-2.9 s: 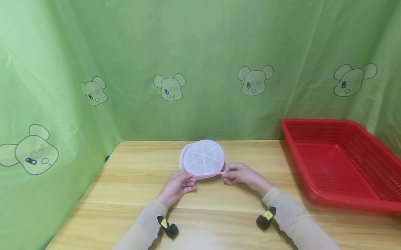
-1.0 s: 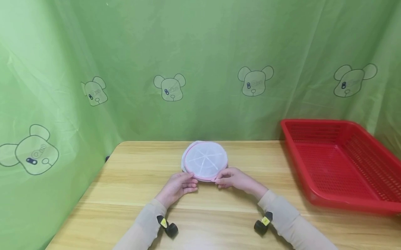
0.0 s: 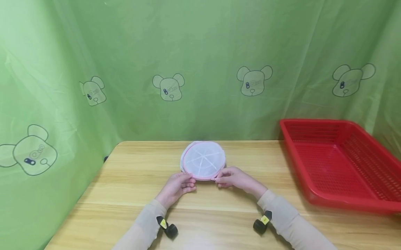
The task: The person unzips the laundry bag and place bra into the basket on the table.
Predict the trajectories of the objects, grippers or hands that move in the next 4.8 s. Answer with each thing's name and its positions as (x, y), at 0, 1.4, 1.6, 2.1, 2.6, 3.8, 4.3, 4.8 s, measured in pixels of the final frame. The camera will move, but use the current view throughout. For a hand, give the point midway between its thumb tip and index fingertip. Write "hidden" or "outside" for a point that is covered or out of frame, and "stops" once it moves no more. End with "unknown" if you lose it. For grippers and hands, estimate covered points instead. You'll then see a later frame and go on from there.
right hand: (226, 181) (227, 179) (227, 179) (228, 178) (229, 177) (232, 175) (230, 174) (226, 176)

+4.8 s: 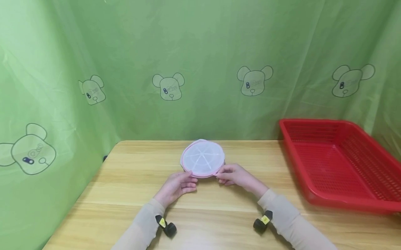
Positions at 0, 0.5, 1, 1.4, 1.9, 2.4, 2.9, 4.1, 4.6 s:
right hand: (226, 176) (226, 177) (226, 177) (228, 176) (229, 175) (230, 173) (232, 172) (235, 165) (235, 163)

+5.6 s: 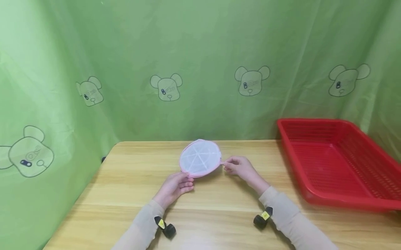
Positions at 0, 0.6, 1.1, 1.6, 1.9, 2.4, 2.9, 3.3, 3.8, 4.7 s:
left hand: (200, 174) (201, 173) (199, 171) (188, 164) (188, 161) (194, 163) (194, 166) stops
right hand: (234, 164) (238, 153) (236, 146) (214, 153) (203, 160) (204, 163) (205, 165) (208, 163) (211, 163) (218, 154)

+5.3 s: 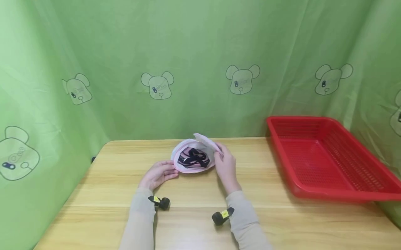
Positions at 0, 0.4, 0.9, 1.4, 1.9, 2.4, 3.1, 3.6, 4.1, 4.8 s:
right hand: (225, 147) (231, 146) (238, 144) (244, 145) (249, 146) (254, 148) (258, 153) (260, 157) (264, 159) (267, 155)

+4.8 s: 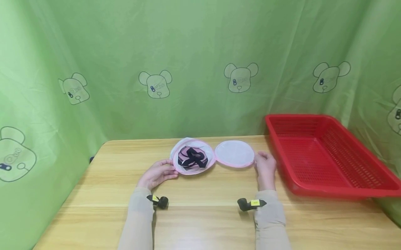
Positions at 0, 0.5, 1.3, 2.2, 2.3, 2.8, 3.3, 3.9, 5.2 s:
right hand: (266, 154) (259, 144) (216, 142) (199, 160) (199, 161) (203, 162) (204, 160) (207, 157) (214, 150)

